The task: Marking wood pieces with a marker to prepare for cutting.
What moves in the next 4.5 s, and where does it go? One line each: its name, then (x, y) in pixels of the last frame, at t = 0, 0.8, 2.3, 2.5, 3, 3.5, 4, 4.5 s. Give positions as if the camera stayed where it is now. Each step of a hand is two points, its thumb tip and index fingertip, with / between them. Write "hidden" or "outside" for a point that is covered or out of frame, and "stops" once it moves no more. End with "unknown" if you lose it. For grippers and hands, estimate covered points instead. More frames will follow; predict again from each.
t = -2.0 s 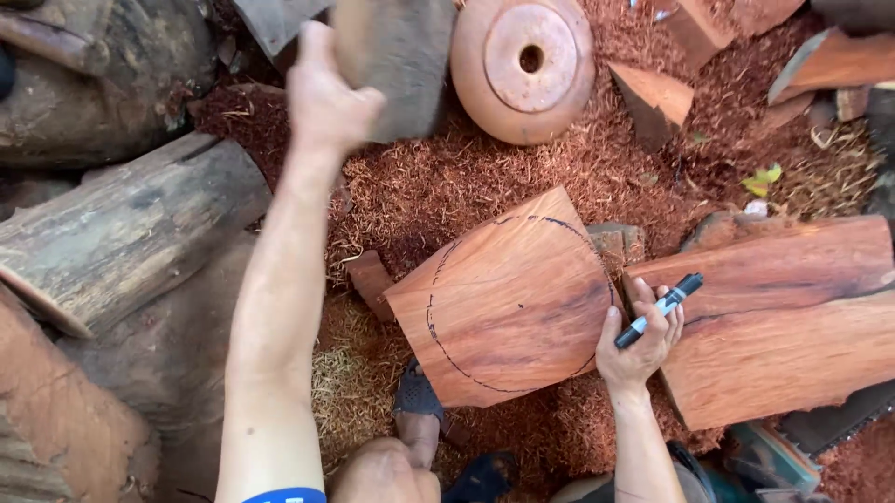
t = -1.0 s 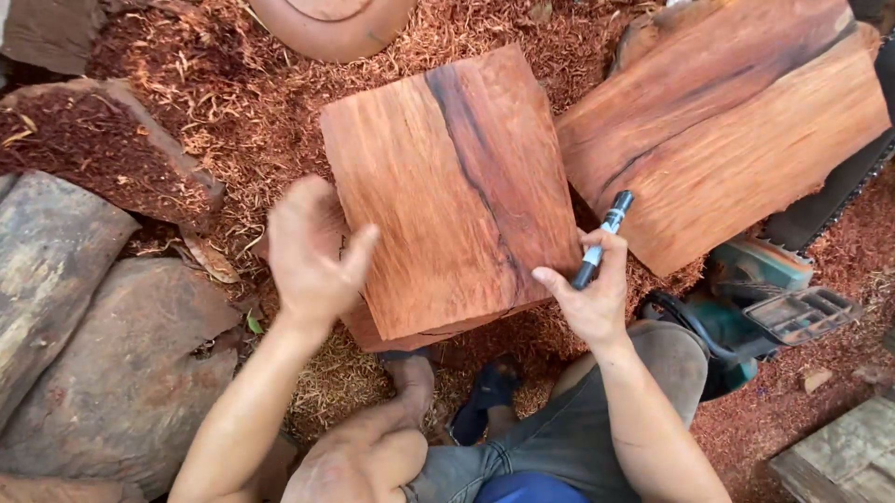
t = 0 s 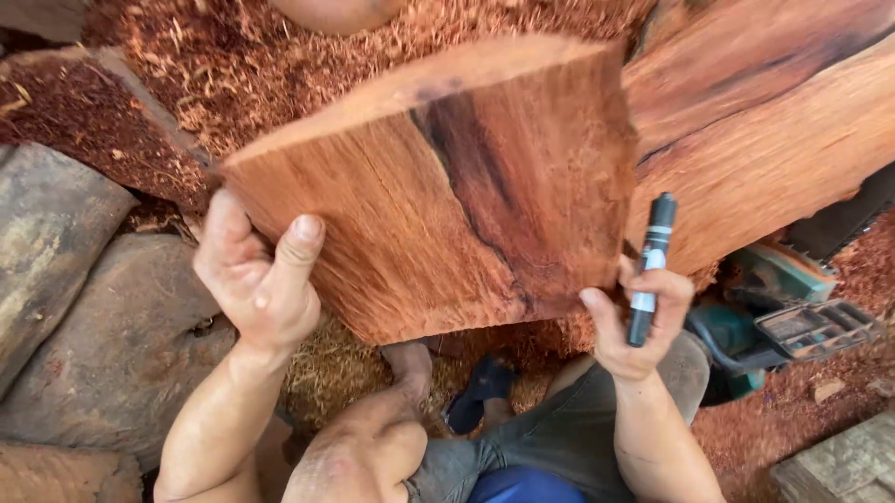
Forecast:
black and white marker: (650, 268) (675, 233) (645, 234) (644, 228) (645, 226) (630, 221) (627, 227) (611, 233)
black marker cap: (663, 212) (686, 200) (667, 185) (668, 180) (660, 178) (639, 176) (641, 188) (622, 195)
round wooden disc with center hole: (336, 8) (336, 8) outside outside outside (465, 233) (481, 210) (475, 211)
square wood slab with dark streak: (441, 196) (550, 290) (472, 214) (454, 201) stops
left hand: (311, 219)/(292, 190) (420, 322)/(434, 284) (395, 8)/outside (404, 22)/outside (334, 35)/outside (431, 338)/(496, 293) (346, 236)/(327, 204) (357, 216)/(373, 210)
right hand: (592, 293)/(644, 288) (627, 273)/(653, 259) (590, 243)/(621, 245) (583, 244)/(619, 242) (589, 242)/(625, 241) (584, 235)/(613, 227) (573, 239)/(603, 231) (565, 243)/(595, 239)

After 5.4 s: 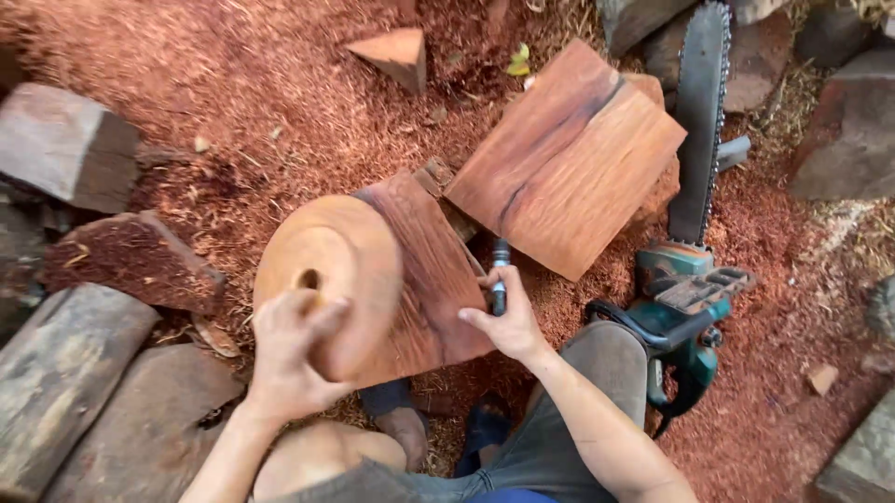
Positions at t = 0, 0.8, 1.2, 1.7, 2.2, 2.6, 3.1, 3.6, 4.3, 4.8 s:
black and white marker: (499, 275) (536, 117) (740, 176) (767, 261) (466, 443) (472, 349) (496, 302) (530, 280) (502, 258) (493, 249)
black marker cap: (501, 249) (561, 86) (638, 130) (771, 208) (453, 426) (466, 337) (503, 276) (529, 261) hidden hidden
round wooden disc with center hole: (327, 286) (266, 327) (419, 344) (362, 321) (142, 431) (198, 388) (312, 331) (407, 296) (396, 296) (392, 287)
square wood slab with dark streak: (406, 286) (249, 74) (249, 74) (249, 74) (249, 74) hidden hidden hidden hidden hidden
long tapered reddish wood slab: (566, 158) (566, 158) (578, 186) (596, 237) (413, 335) (412, 304) (416, 270) (385, 280) stops
left hand: (350, 378)/(341, 305) (359, 392)/(276, 378) (441, 424)/(440, 363) (414, 388)/(346, 340) (270, 469)/(124, 470) (310, 440)/(182, 427) (385, 394)/(340, 360) (432, 390)/(455, 326) (338, 364)/(324, 356) (323, 350)/(313, 343)
right hand: (463, 311)/(488, 283) (493, 151)/(489, 134) (680, 196)/(721, 177) (701, 312)/(751, 291) (476, 453)/(477, 459) (484, 374)/(469, 373) (481, 341)/(476, 319) (501, 307)/(521, 284) (474, 274)/(491, 250) (471, 257)/(486, 243)

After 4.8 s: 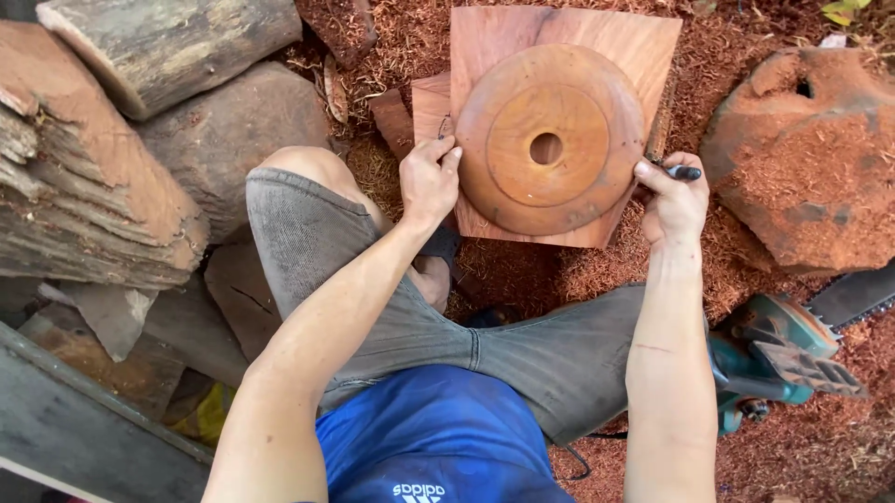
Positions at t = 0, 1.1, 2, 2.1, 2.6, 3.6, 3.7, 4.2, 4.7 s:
right hand: (646, 164)/(672, 159) (645, 176)/(676, 163) (640, 176)/(673, 170) (644, 176)/(677, 166) (647, 173)/(678, 164) (642, 175)/(674, 164) (645, 174)/(675, 163) (646, 172)/(675, 164) (656, 181)/(681, 173)

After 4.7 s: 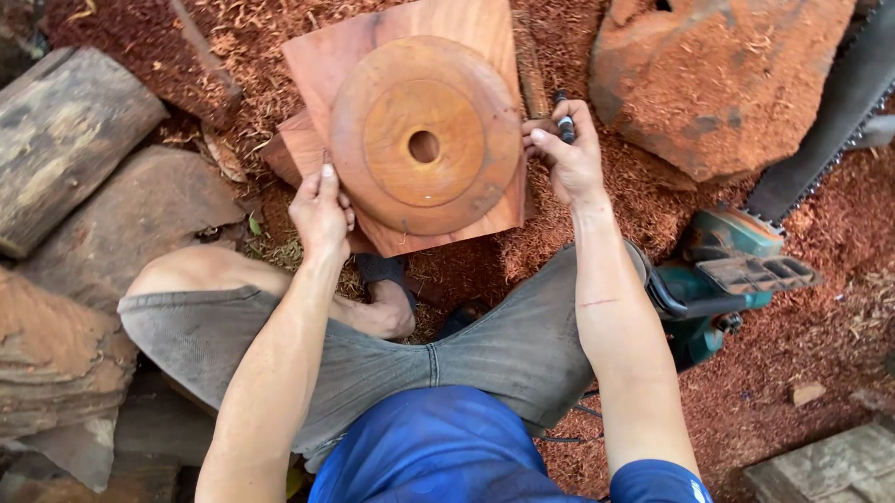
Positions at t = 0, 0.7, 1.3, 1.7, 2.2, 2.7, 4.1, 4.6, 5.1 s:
black and white marker: (564, 117) (572, 303) (545, 249) (530, 248) (517, 217) (511, 186) (360, 125) (436, 81) (496, 113)
black marker cap: (559, 98) (639, 299) (662, 205) (662, 208) (582, 227) hidden hidden hidden hidden
round wooden disc with center hole: (424, 137) (438, 155) stops
left hand: (331, 168)/(343, 170) (516, 306)/(516, 310) (469, 310)/(455, 299) (486, 275)/(490, 270) (483, 254)/(489, 240) (482, 225)/(490, 227) (483, 201)/(461, 163) (490, 209)/(466, 157) (484, 207)/(467, 154)
right hand: (536, 134)/(557, 117) (607, 302)/(572, 293) (650, 201)/(600, 219) (713, 199)/(608, 168) (550, 228)/(553, 187) (501, 243)/(465, 207) (364, 135)/(355, 122) (437, 91)/(431, 73) (494, 124)/(490, 115)

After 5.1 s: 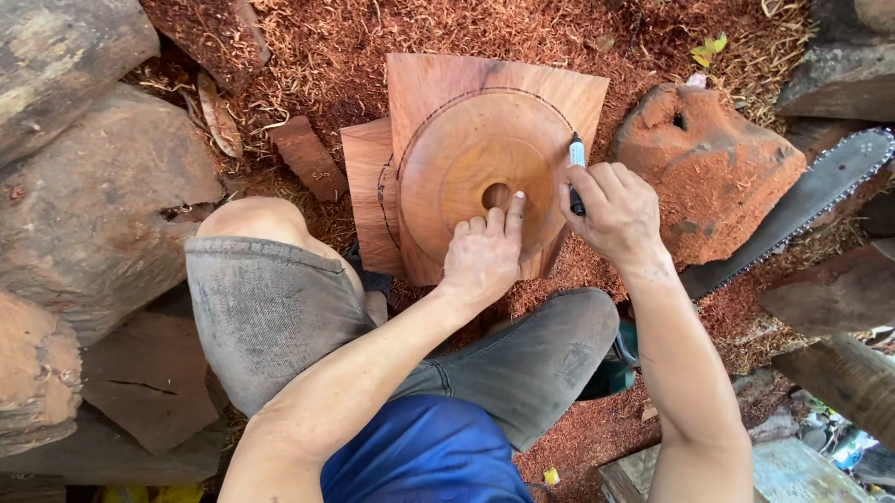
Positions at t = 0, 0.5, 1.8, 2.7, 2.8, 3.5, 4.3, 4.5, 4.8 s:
black and white marker: (576, 173) (572, 224) (554, 283) (582, 246) (606, 221) (532, 268) (528, 258) (493, 263) (448, 244)
left hand: (511, 245)/(514, 192) (515, 248)/(516, 194) (510, 247)/(514, 194) (508, 247)/(509, 192) (508, 247)/(510, 195) (505, 240)/(501, 188) (503, 223)/(490, 177) (498, 218)/(479, 175) (484, 219)/(460, 170)
right hand: (567, 181)/(572, 173) (560, 232)/(571, 223) (539, 265)/(551, 270) (570, 232)/(574, 244) (594, 209)/(600, 224) (521, 257)/(539, 277) (513, 248)/(521, 258) (472, 263)/(479, 255) (433, 257)/(438, 242)

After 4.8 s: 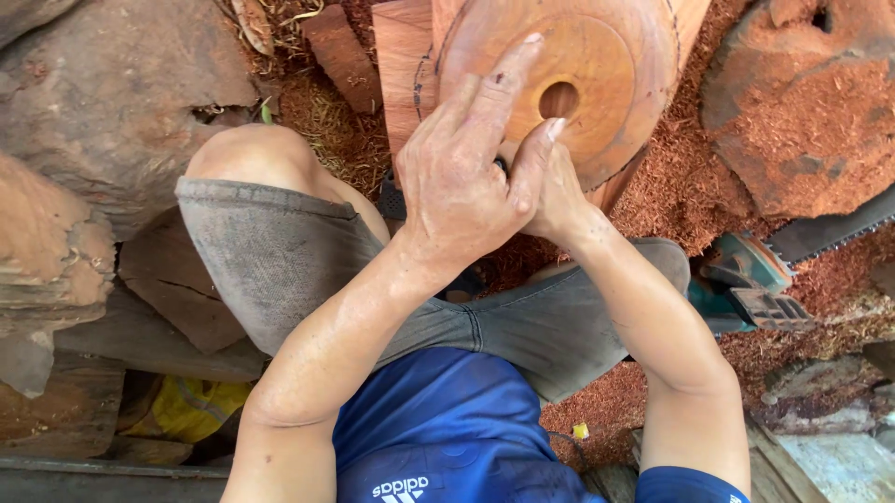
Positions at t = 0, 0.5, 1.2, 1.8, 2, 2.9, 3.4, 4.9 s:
black and white marker: (501, 168) (508, 120) (523, 31) (679, 176) (676, 159) (614, 128) (610, 124) (600, 153)
black marker cap: hidden hidden (375, 69) (469, 85) (468, 100) (500, 39) (501, 34) (483, 7)
left hand: (552, 125)/(526, 46) (540, 111)/(497, 27) (456, 50)/outside (471, 47)/(477, 19) (459, 59)/(463, 26) (493, 7)/outside (495, 2)/outside (472, 15)/outside
right hand: (482, 183)/(489, 165) (446, 129)/(475, 125) (531, 10)/(527, 16) (681, 181)/(702, 165) (667, 150)/(693, 150) (599, 113)/(617, 112) (595, 109)/(615, 107) (582, 151)/(608, 131)

